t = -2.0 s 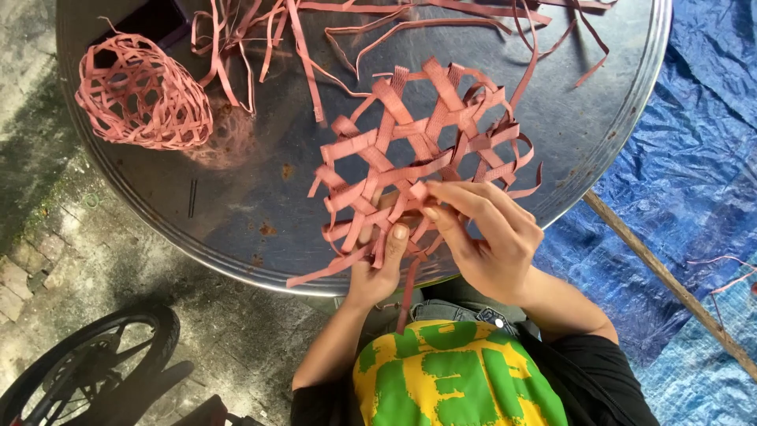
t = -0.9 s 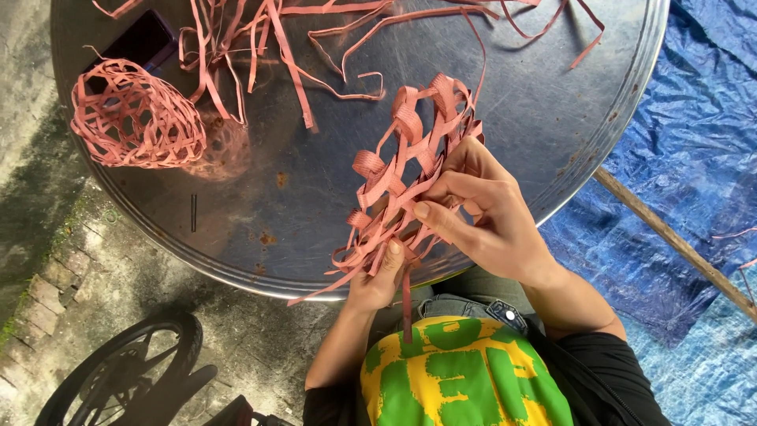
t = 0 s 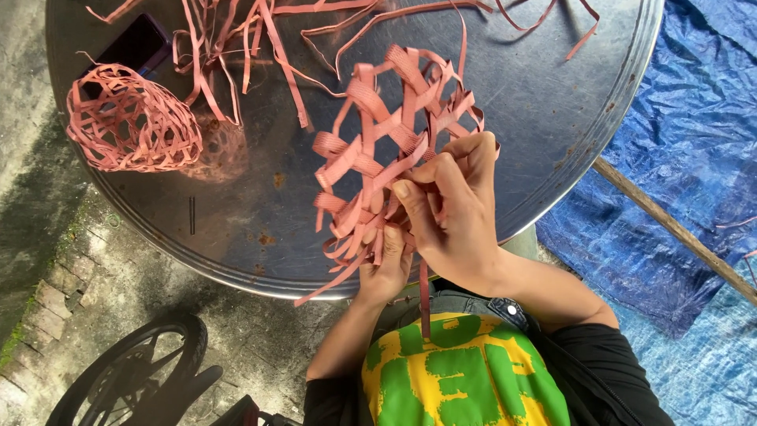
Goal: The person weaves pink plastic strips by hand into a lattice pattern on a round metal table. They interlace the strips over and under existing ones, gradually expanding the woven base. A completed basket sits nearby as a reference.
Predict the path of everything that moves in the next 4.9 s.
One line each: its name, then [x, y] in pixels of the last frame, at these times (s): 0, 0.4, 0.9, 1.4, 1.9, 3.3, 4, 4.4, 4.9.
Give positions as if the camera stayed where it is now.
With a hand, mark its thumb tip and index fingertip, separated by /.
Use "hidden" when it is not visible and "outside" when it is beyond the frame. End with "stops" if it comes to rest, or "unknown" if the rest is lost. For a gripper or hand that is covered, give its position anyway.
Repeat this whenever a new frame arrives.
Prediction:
flat pink woven strip lattice: [396, 151] [379, 148] [389, 149] [348, 151] [345, 156] [371, 163] [319, 149] [311, 151] [306, 152]
left hand: [386, 206]/[395, 185] [374, 220]/[387, 208] [384, 223]/[386, 203] [328, 221]/[317, 184] [349, 237]/[331, 200] [402, 230]/[382, 204] [316, 226]/[291, 188] [362, 238]/[330, 203] [359, 229]/[327, 182]
right hand: [398, 177]/[408, 183] [404, 191]/[430, 162] [378, 185]/[406, 173] [419, 243]/[413, 232] [418, 224]/[420, 231] [387, 188]/[393, 194] [402, 261]/[391, 277] [424, 253]/[408, 256] [427, 245]/[421, 244]

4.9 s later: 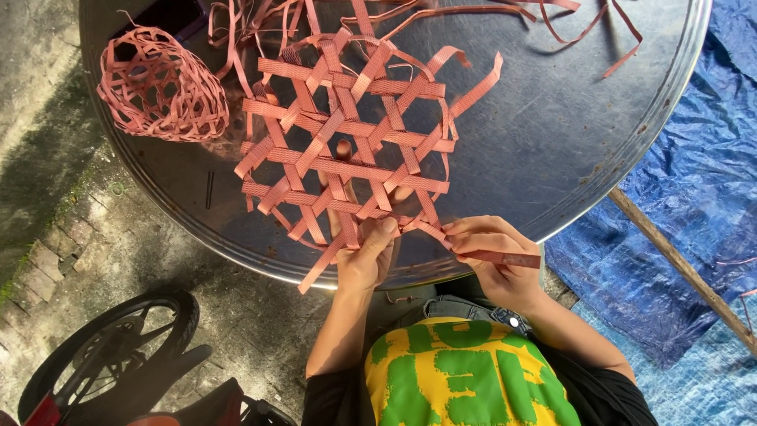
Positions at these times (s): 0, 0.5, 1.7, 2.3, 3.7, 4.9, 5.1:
flat pink woven strip lattice: [348, 140] [336, 139] [372, 143] [388, 150] [430, 150] [389, 142] [393, 143]
left hand: [391, 224]/[364, 172] [391, 216]/[371, 172] [400, 213]/[354, 160] [411, 220]/[375, 170] [398, 226]/[435, 224] [432, 236]/[408, 195] [432, 237]/[385, 187]
right hand: [460, 248]/[453, 246] [446, 251]/[434, 247] [452, 265]/[436, 268] [457, 271]/[436, 274] [449, 233]/[454, 233] [443, 226]/[433, 229] [443, 225]/[436, 232]

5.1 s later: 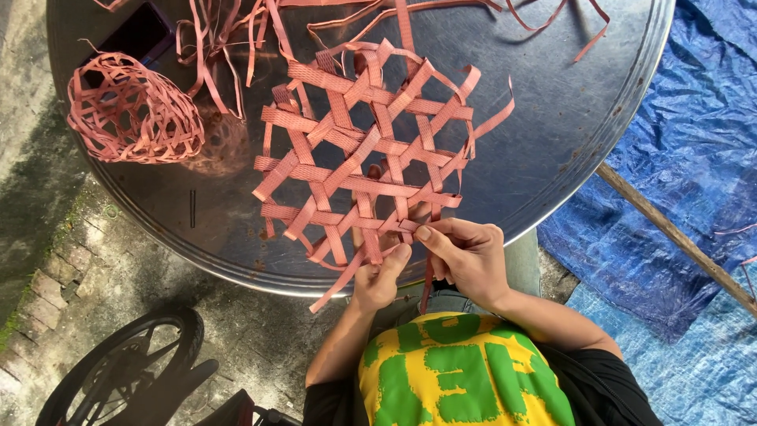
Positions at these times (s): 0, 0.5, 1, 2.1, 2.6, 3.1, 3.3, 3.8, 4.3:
flat pink woven strip lattice: [364, 149] [357, 149] [360, 145] [344, 145] [344, 145] [354, 141] [345, 131] [350, 136] [343, 127]
left hand: [413, 240]/[362, 194] [401, 224]/[375, 183] [397, 233]/[377, 196] [385, 231]/[337, 186] [394, 237]/[338, 196] [380, 226]/[335, 189] [376, 227]/[336, 193] [380, 229]/[339, 184] [383, 225]/[335, 185]
right hand: [422, 228]/[415, 236] [424, 232]/[426, 235] [418, 237]/[417, 232] [413, 226]/[409, 223] [415, 229]/[417, 228] [407, 236]/[408, 233] [405, 232]/[405, 227] [404, 231]/[414, 234] [409, 225]/[420, 232]

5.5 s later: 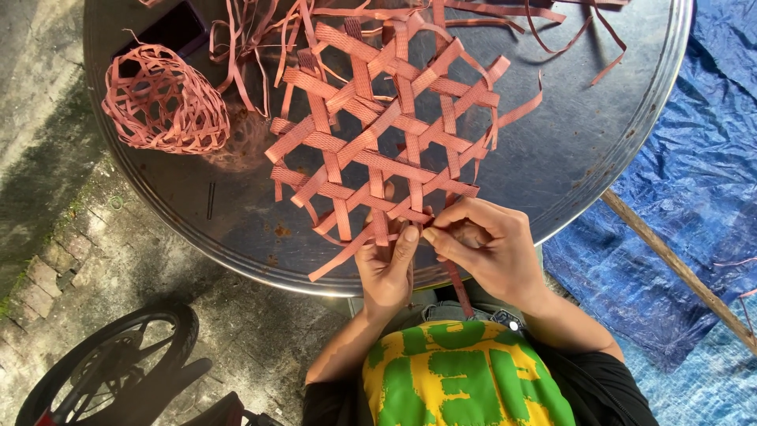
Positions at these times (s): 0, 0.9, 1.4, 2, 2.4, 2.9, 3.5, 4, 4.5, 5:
flat pink woven strip lattice: [381, 130] [368, 128] [387, 128] [391, 133] [356, 140] [341, 132] [346, 131] [465, 97] [345, 144] [358, 128]
left hand: [414, 230]/[385, 192] [399, 227]/[380, 201] [414, 234]/[394, 213] [418, 234]/[393, 219] [398, 223]/[361, 190] [387, 218]/[357, 182] [401, 221]/[388, 198] [438, 290]/[455, 240] [338, 223]/[324, 176] [374, 211]/[341, 172]
right hand: [433, 230]/[437, 234] [465, 223]/[467, 220] [436, 230]/[441, 217] [429, 228]/[436, 226] [430, 254]/[442, 245] [448, 255]/[439, 237] [429, 202]/[426, 193] [461, 187]/[462, 193] [403, 219]/[385, 233] [415, 278]/[420, 272]

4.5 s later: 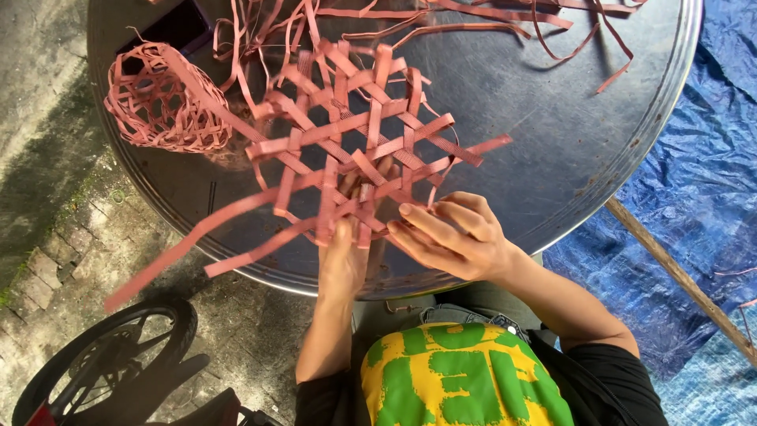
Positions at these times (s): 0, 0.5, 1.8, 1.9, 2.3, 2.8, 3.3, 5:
flat pink woven strip lattice: [352, 142] [365, 127] [396, 132] [396, 131] [395, 131] [394, 132] [391, 131] [358, 118]
left hand: [342, 221]/[329, 174] [379, 210]/[346, 169] [371, 211]/[371, 170] [369, 213]/[366, 172] [357, 191]/[383, 177] [363, 213]/[371, 190] [372, 201]/[373, 171] [397, 220]/[392, 191]
right hand: [409, 219]/[391, 232] [419, 279]/[424, 273] [426, 239]/[428, 243] [425, 235]/[428, 242] [416, 228]/[423, 238] [450, 224]/[449, 230] [477, 227]/[467, 230] [388, 198]/[384, 197]

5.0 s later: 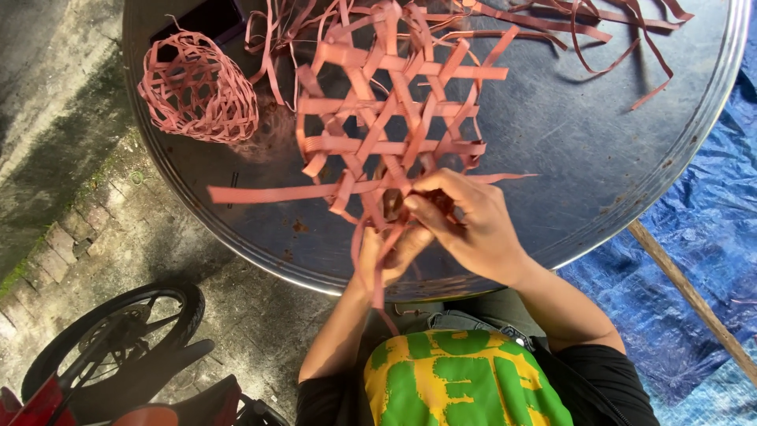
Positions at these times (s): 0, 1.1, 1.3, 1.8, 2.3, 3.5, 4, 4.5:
flat pink woven strip lattice: [390, 116] [420, 146] [432, 149] [435, 148] [441, 144] [417, 138] stops
left hand: [419, 221]/[417, 192] [408, 206]/[388, 174] [413, 213]/[399, 182] [418, 200]/[405, 175] [419, 203]/[414, 186] [400, 195]/[394, 176] [393, 197]/[388, 179] [408, 195]/[399, 179]
right hand: [414, 199]/[411, 197] [437, 206]/[451, 226] [448, 209]/[462, 233] [461, 223]/[477, 242] [449, 203]/[461, 230] [466, 203]/[470, 219] [459, 207]/[463, 225] [457, 200]/[463, 221]

